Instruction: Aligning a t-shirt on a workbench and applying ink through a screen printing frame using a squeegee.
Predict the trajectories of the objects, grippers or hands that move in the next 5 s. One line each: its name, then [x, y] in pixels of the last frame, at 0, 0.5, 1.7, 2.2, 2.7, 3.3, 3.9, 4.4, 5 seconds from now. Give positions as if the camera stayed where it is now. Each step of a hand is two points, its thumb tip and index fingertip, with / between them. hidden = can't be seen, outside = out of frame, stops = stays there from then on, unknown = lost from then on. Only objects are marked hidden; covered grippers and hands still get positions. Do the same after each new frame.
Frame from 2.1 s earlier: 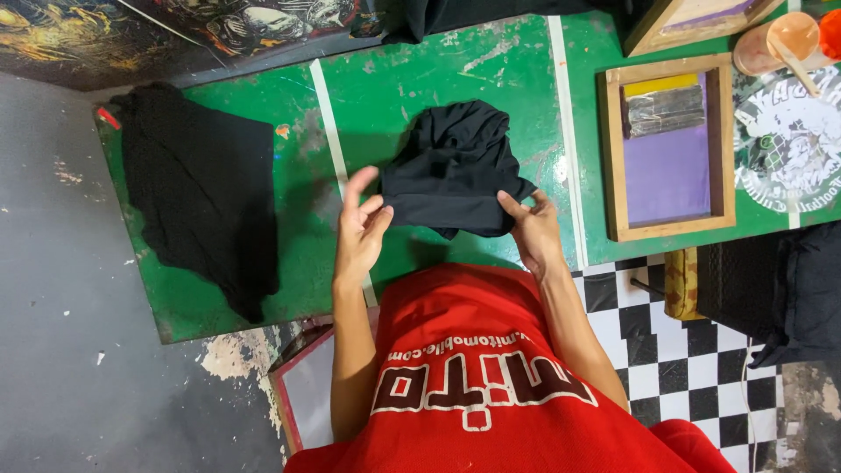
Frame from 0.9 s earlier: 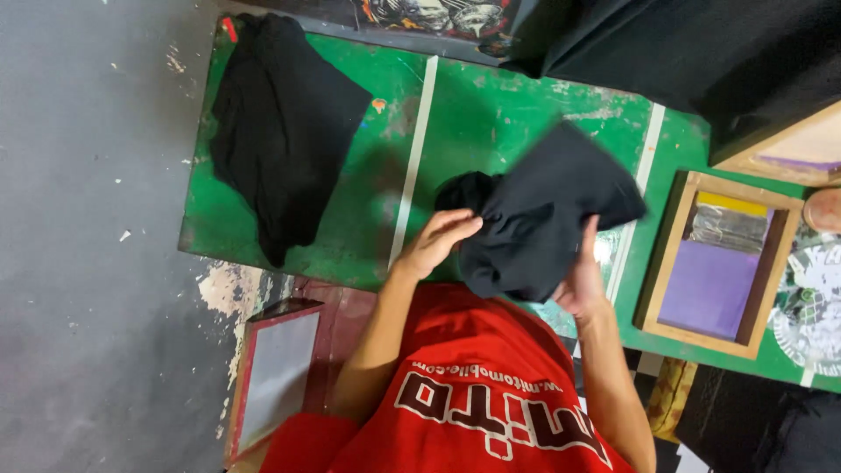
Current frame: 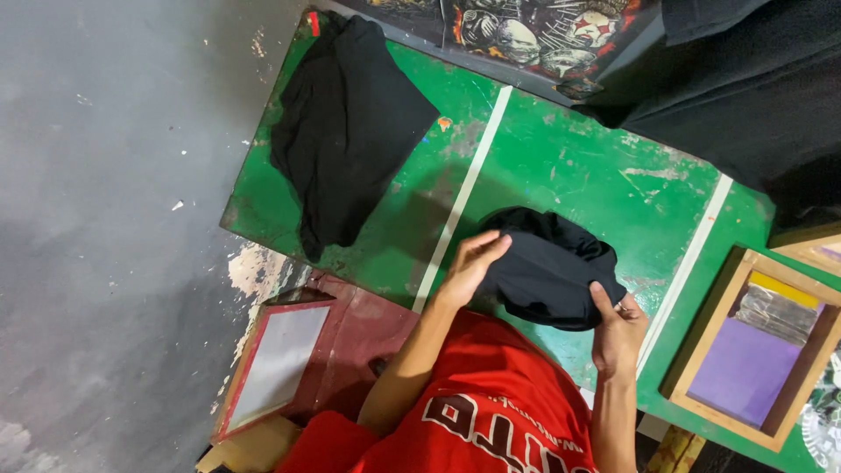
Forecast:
black t-shirt: [549, 269] [554, 244] [548, 232] [552, 227] [539, 225] [524, 232] [535, 239] [540, 252] [558, 264]
left hand: [506, 242]/[506, 234] [552, 293]/[566, 266] [571, 303]/[563, 286] [576, 287]/[581, 271] [577, 298]/[580, 278] [577, 314]/[575, 296] [618, 304]/[615, 298] [651, 322]/[637, 308] [685, 316]/[679, 292]
right hand: [595, 290]/[598, 282] [565, 296]/[567, 296] [585, 309]/[583, 303] [595, 313]/[595, 306] [597, 314]/[595, 310] [599, 317]/[599, 313] [633, 297]/[644, 291] [661, 299]/[660, 297] [650, 315]/[644, 313]

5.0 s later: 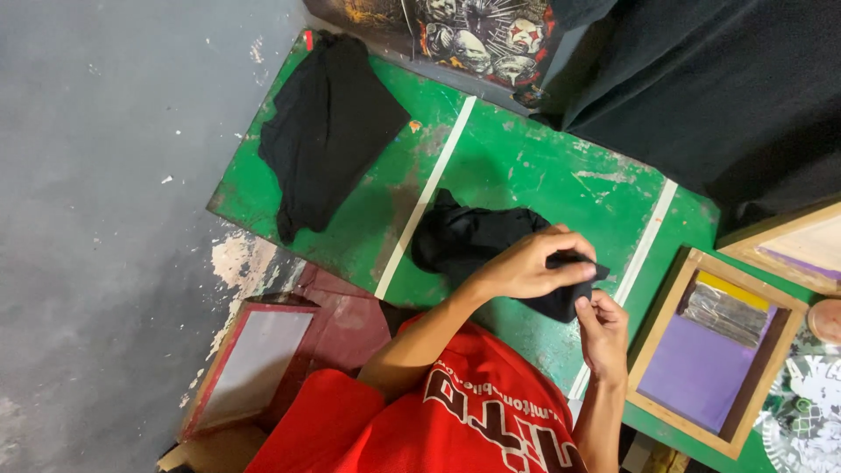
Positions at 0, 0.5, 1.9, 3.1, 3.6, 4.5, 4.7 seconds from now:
black t-shirt: [497, 243] [527, 301] [546, 293] [537, 270] [515, 274] [527, 288] [517, 277]
left hand: [589, 272]/[589, 257] [575, 273]/[579, 261] [552, 287]/[550, 279] [563, 316]/[557, 310] [570, 321]/[582, 288] [540, 268]/[541, 265] [557, 317]/[568, 291]
right hand: [582, 301]/[578, 300] [583, 320]/[577, 325] [592, 335]/[592, 340] [586, 331]/[588, 334] [581, 323]/[584, 327] [596, 338]/[596, 344] [575, 323]/[576, 330]

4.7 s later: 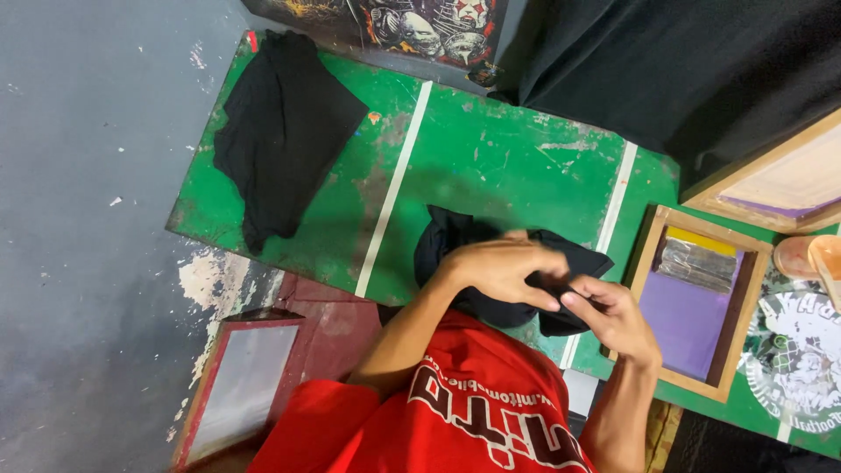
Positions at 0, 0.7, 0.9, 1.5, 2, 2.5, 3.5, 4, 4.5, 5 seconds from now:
black t-shirt: [506, 263] [500, 255] [509, 261] [593, 207] [566, 206] [444, 222] [471, 223] [434, 212] [439, 220] [435, 213]
left hand: [550, 296]/[557, 269] [523, 210]/[523, 197] [529, 211]/[520, 175] [541, 251]/[524, 193] [422, 141]/[420, 111] [539, 254]/[531, 238] [498, 263]/[474, 263] [509, 263]/[512, 244] [499, 272]/[494, 249] [496, 250]/[503, 234]
right hand: [571, 299]/[573, 306] [546, 273]/[549, 283] [534, 225]/[521, 227] [717, 176]/[675, 145] [753, 228]/[722, 185] [548, 227]/[534, 204] [656, 230]/[637, 232] [536, 254]/[554, 212] [553, 253]/[553, 251] [517, 259]/[522, 229]

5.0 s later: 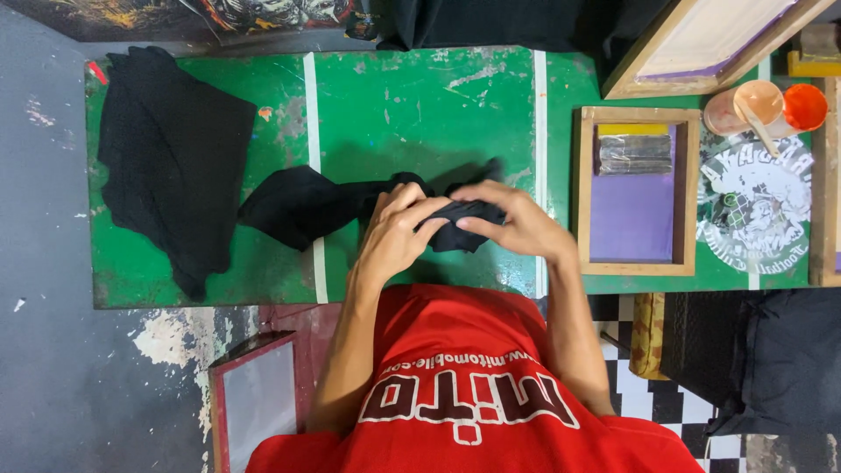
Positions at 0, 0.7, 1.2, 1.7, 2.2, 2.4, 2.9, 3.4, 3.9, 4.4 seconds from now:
black t-shirt: [368, 206] [379, 208] [394, 211] [434, 215] [448, 187] [442, 199] [449, 214] [456, 200] stops
left hand: [443, 221]/[445, 202] [455, 209]/[444, 195] [449, 215]/[444, 213] [425, 202]/[422, 208] [445, 230]/[455, 229] [437, 230]/[451, 207] [434, 258]/[456, 205] [417, 246]/[436, 193] [449, 248]/[449, 198] [413, 227]/[401, 200]
right hand: [466, 224]/[461, 192] [471, 200]/[468, 194] [490, 198]/[492, 188] [520, 226]/[518, 220] [504, 181]/[514, 158] [499, 201]/[491, 215] [543, 222]/[477, 214] [554, 175]/[533, 180] [466, 217]/[468, 201] [502, 213]/[522, 194]

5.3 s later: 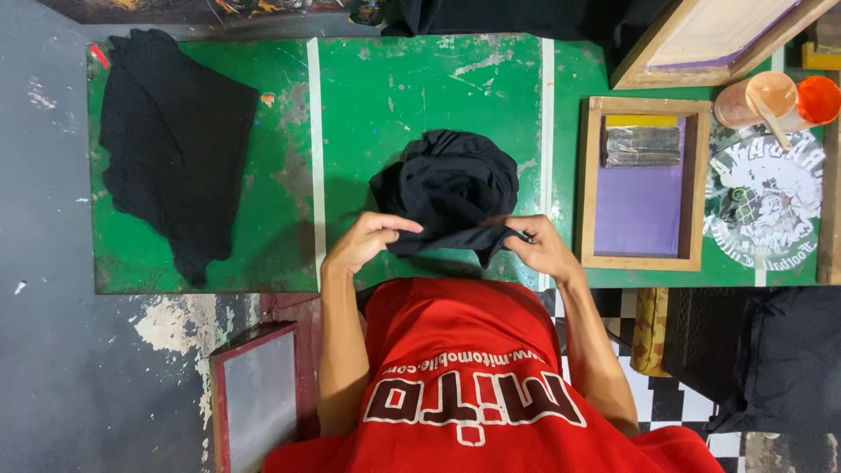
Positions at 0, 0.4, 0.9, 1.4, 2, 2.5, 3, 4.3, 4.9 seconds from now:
black t-shirt: [449, 192] [470, 183] [452, 190] [454, 183] [457, 178] [451, 173] stops
left hand: [394, 241]/[416, 230] [427, 214]/[416, 210] [424, 207]/[408, 222] [426, 226]/[420, 199] [435, 204]/[432, 202] [461, 214]/[461, 203] [479, 186]/[470, 181] [472, 181]/[468, 173] [471, 195]/[468, 175]
right hand: [509, 242]/[506, 239] [517, 167]/[479, 184] [474, 192]/[484, 172] [493, 200]/[492, 211] [499, 201]/[504, 177] [476, 180]/[479, 167] [496, 161]/[512, 155] [477, 181]/[483, 150] [494, 165]/[501, 162]

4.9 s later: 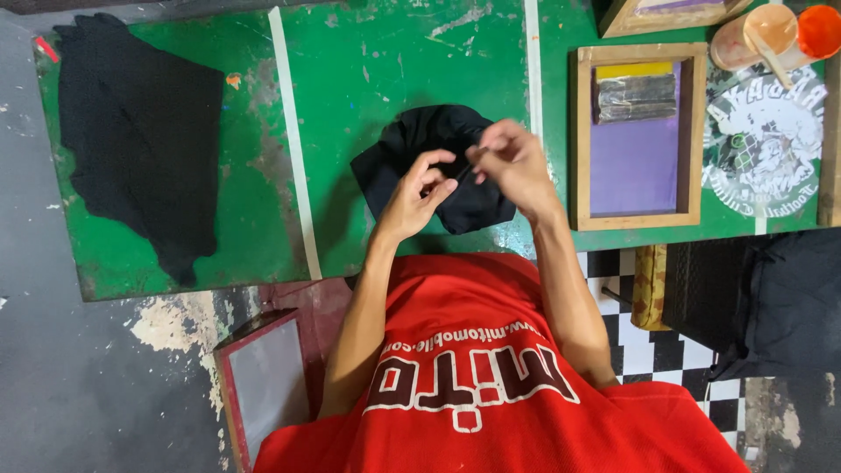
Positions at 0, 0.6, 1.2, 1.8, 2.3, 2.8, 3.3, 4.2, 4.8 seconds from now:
black t-shirt: [434, 155] [427, 149] [448, 157] [494, 167] [489, 187] [465, 204] [421, 104] [433, 149] [431, 134]
left hand: [456, 182]/[452, 160] [447, 185]/[445, 179] [433, 188]/[434, 170] [429, 185]/[437, 167] [468, 265]/[468, 265] [410, 262]/[427, 233] [403, 236]/[391, 222] [361, 208]/[340, 205] [351, 143]/[314, 137]
right hand: [478, 150]/[485, 146] [486, 171]/[498, 114] [517, 159]/[517, 149] [464, 195]/[465, 146] [500, 185]/[502, 191] [542, 125]/[525, 116] [455, 175]/[477, 153] [516, 222]/[543, 209] [488, 94]/[505, 68]

